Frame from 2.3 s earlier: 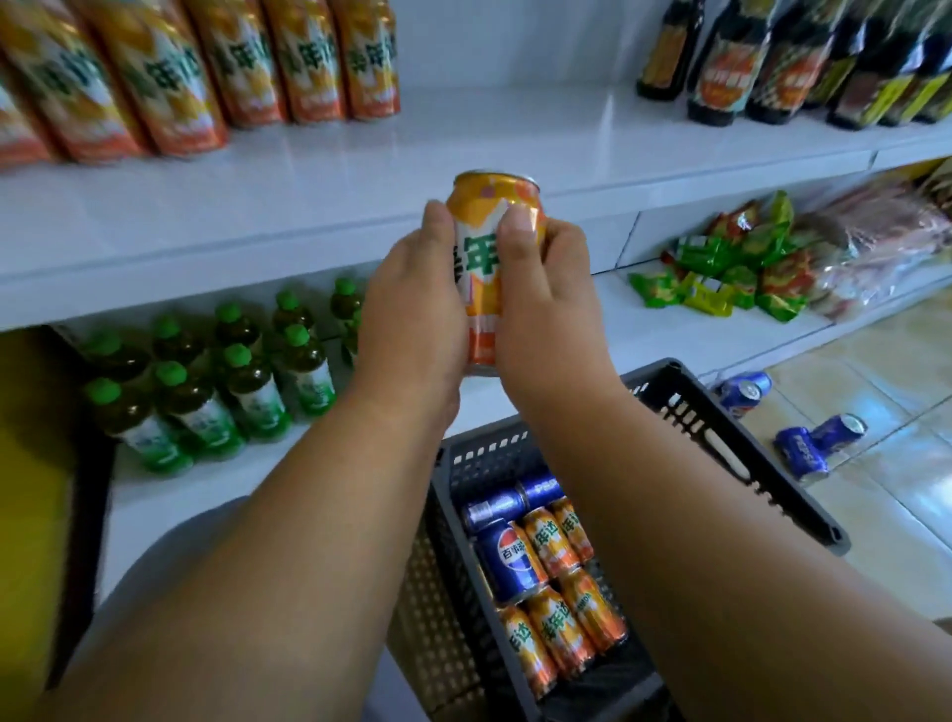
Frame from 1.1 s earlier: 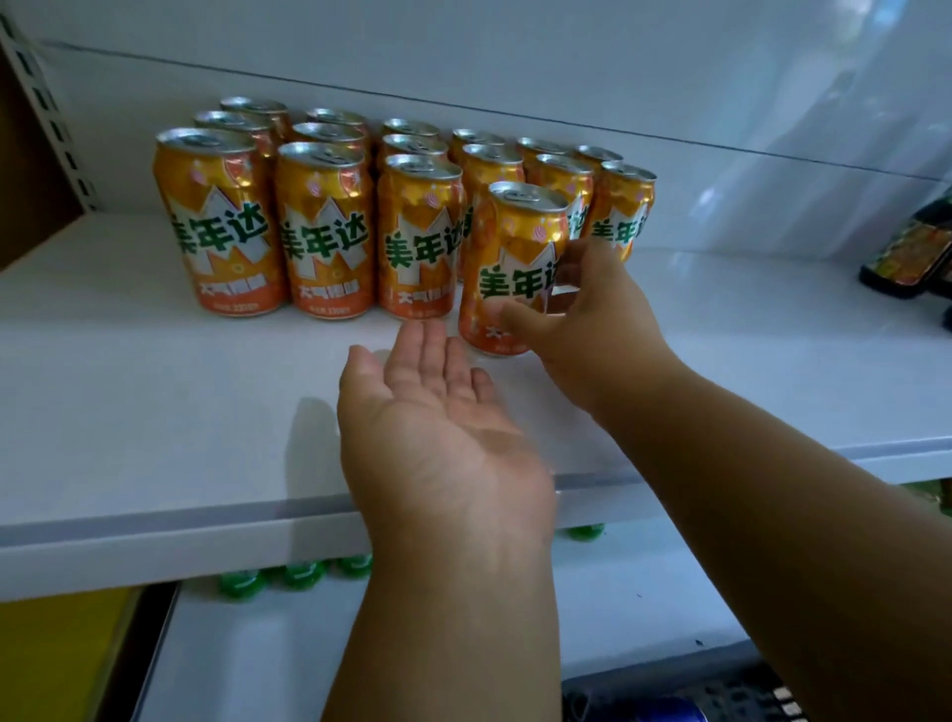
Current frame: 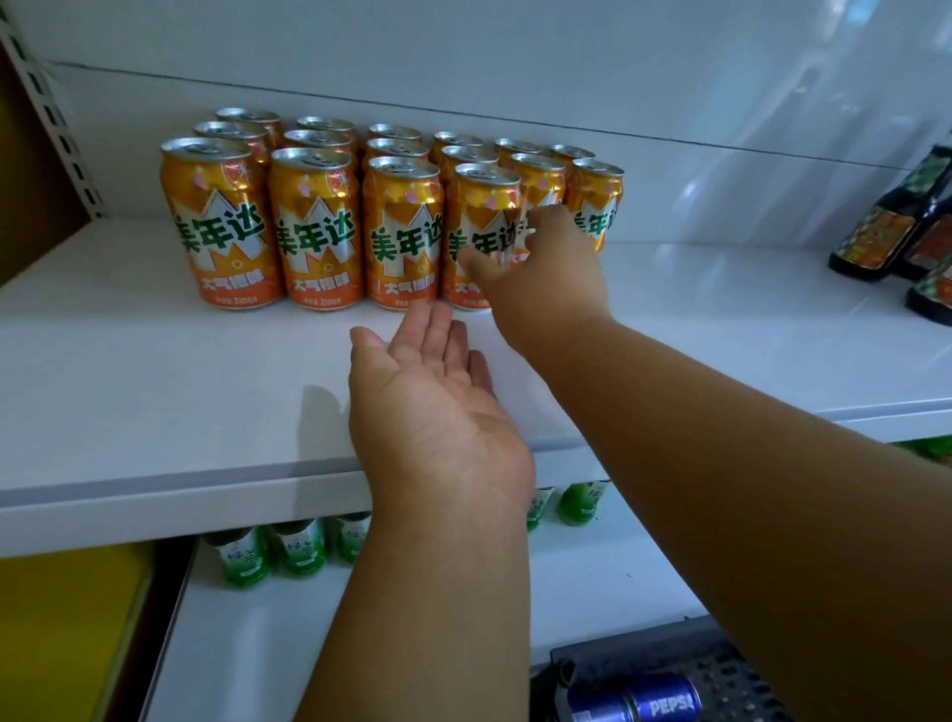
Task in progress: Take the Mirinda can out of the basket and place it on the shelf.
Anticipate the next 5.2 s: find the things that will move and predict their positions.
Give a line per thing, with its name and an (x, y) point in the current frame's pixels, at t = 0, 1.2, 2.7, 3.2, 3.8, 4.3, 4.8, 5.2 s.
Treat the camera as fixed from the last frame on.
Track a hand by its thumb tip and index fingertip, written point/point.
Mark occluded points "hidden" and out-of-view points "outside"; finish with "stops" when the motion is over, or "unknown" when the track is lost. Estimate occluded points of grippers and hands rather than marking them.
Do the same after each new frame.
orange Mirinda can: hidden outside (785, 717) outside (813, 359) (610, 255) (564, 248) (553, 243)
left hand: (366, 327)/(428, 304) (769, 711)/outside (761, 675)/(773, 717) outside (692, 349)/(704, 339) (547, 297)/(568, 282) (494, 310)/(523, 311) (500, 315)/(531, 319)
right hand: (464, 242)/(523, 211) outside outside/(773, 689) outside (766, 374)/(812, 311) (574, 277)/(614, 233) (537, 264)/(569, 230) (529, 256)/(581, 210)

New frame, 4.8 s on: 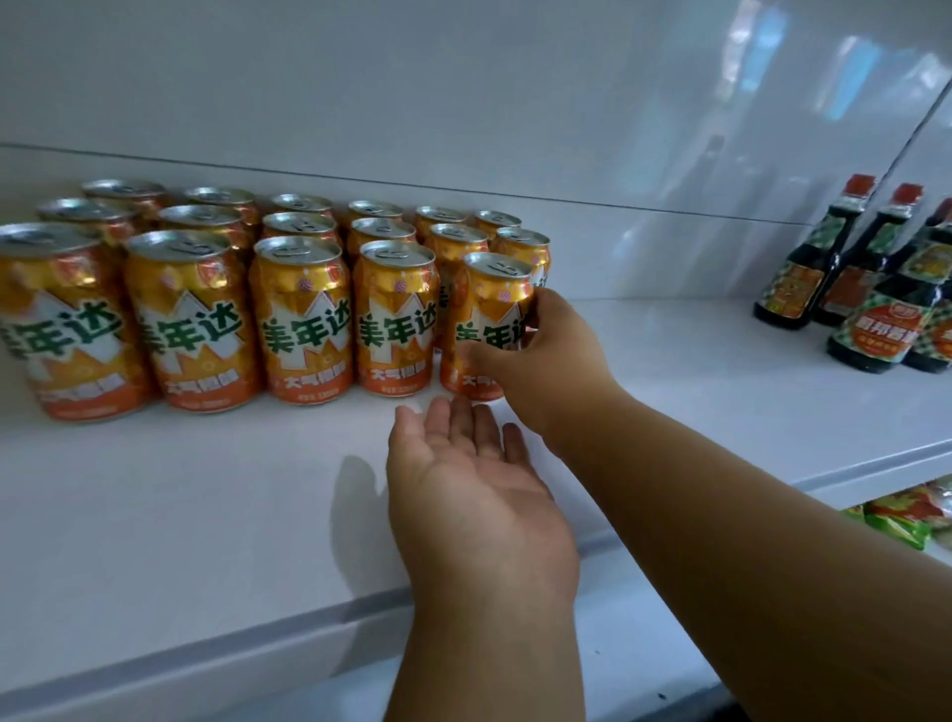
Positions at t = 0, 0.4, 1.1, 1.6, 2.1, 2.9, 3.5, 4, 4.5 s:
left hand: (407, 409)/(447, 398) (415, 414)/(456, 406) (442, 385)/(515, 338) (789, 632)/(883, 592) outside outside outside outside (843, 650)/(882, 613)
right hand: (459, 346)/(493, 305) (451, 336)/(505, 284) (514, 359)/(572, 299) outside outside outside outside outside outside

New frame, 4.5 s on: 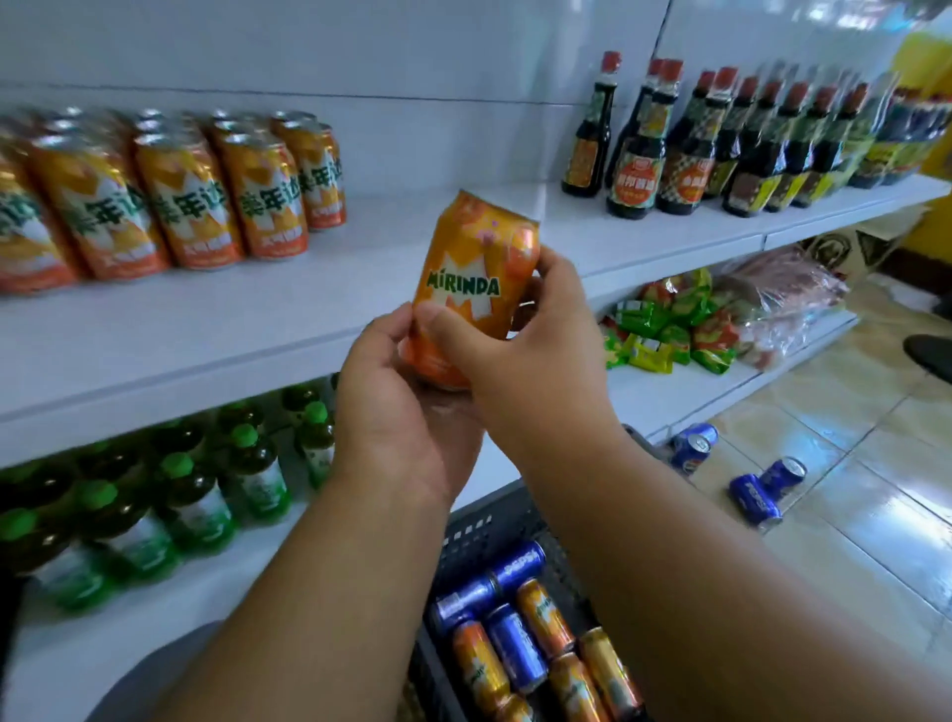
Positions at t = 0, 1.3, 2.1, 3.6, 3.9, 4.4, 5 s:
orange Mirinda can: (469, 292) (346, 192) (331, 187) stops
orange Mirinda can: (544, 618) (544, 618) (544, 618) (544, 618) (544, 618) (544, 618) (547, 598)
left hand: (419, 306)/(470, 300) (274, 262)/(322, 272) (250, 269)/(310, 268) (474, 356)/(545, 345) (567, 485)/(604, 496) (537, 552)/(554, 565) (519, 550)/(524, 566)
right hand: (417, 309)/(492, 250) (315, 216)/(355, 189) (313, 227)/(354, 192) (517, 387)/(552, 344) (598, 521)/(613, 497) (562, 580)/(577, 577) (538, 599)/(559, 589)

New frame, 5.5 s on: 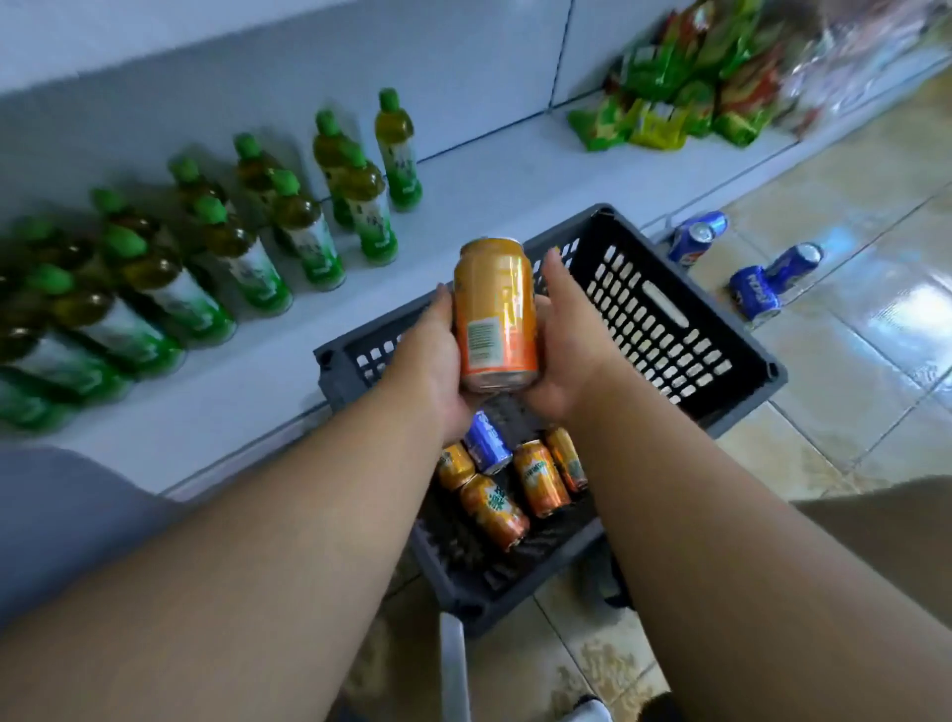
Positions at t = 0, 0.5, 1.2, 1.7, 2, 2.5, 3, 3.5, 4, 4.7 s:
orange Mirinda can: (495, 314) (42, 325) hidden outside outside outside outside outside stops
left hand: (442, 287)/(492, 309) outside/(97, 266) unknown
right hand: (541, 255)/(473, 293) (95, 168)/(15, 271) unknown

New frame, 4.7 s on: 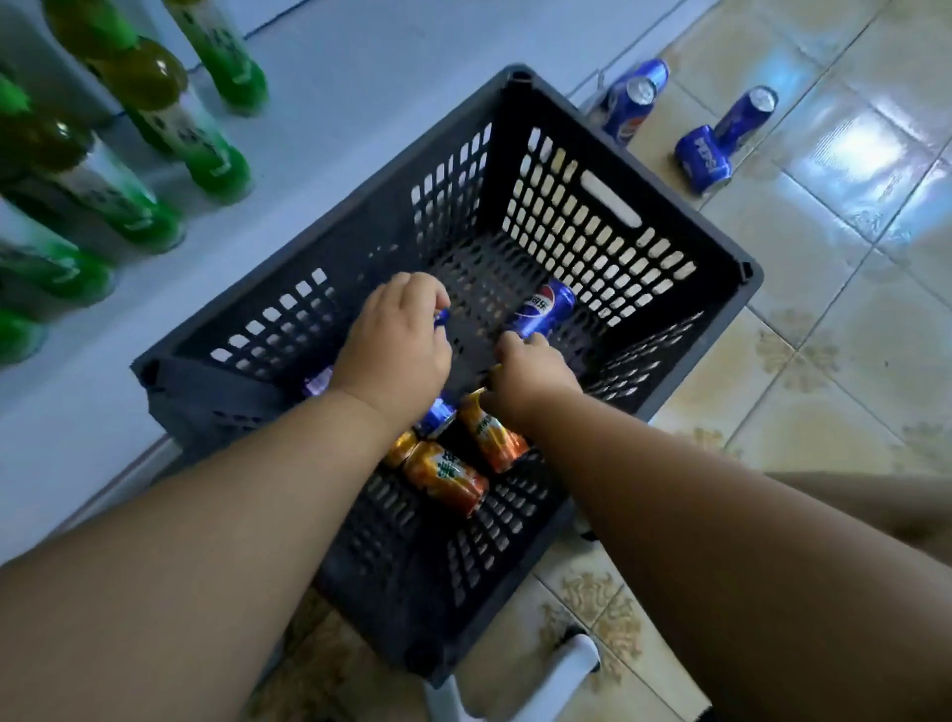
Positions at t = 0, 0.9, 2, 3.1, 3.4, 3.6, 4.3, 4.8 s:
orange Mirinda can: (516, 405) (445, 330) hidden hidden hidden hidden hidden hidden
left hand: (432, 332)/(436, 309) (403, 311)/(407, 317) unknown
right hand: (476, 394)/(503, 354) (431, 344)/(448, 323) unknown

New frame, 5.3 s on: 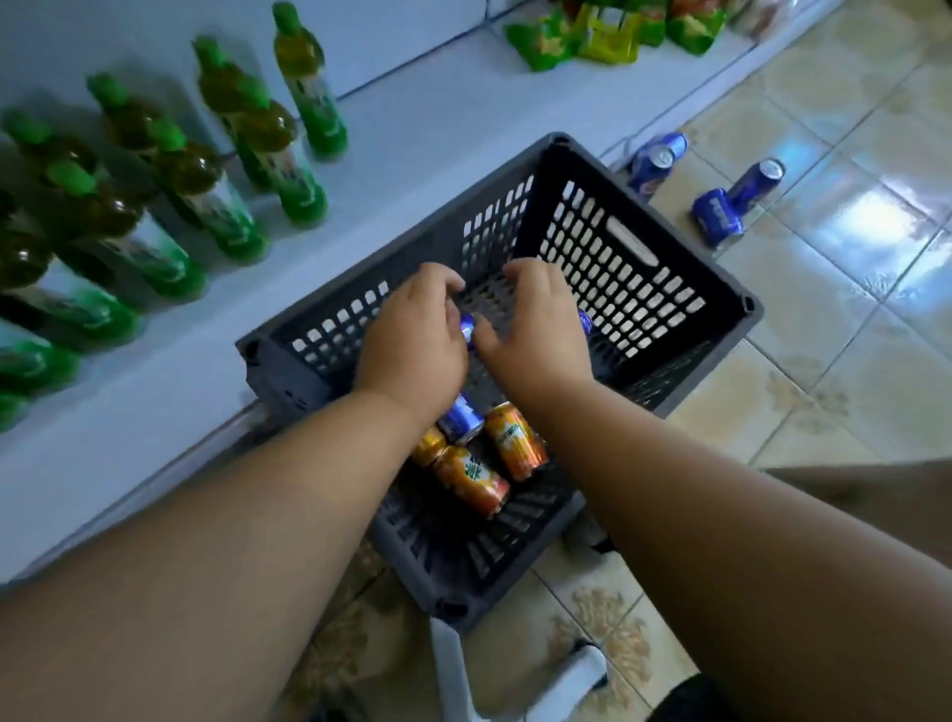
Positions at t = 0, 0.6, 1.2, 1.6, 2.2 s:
orange Mirinda can: (515, 439) (515, 454) (451, 242) hidden hidden
left hand: (449, 308)/(457, 283) (473, 376)/(477, 361) (408, 223)/(441, 252) outside unknown
right hand: (479, 321)/(503, 276) (494, 422)/(511, 399) (445, 194)/(464, 189) unknown

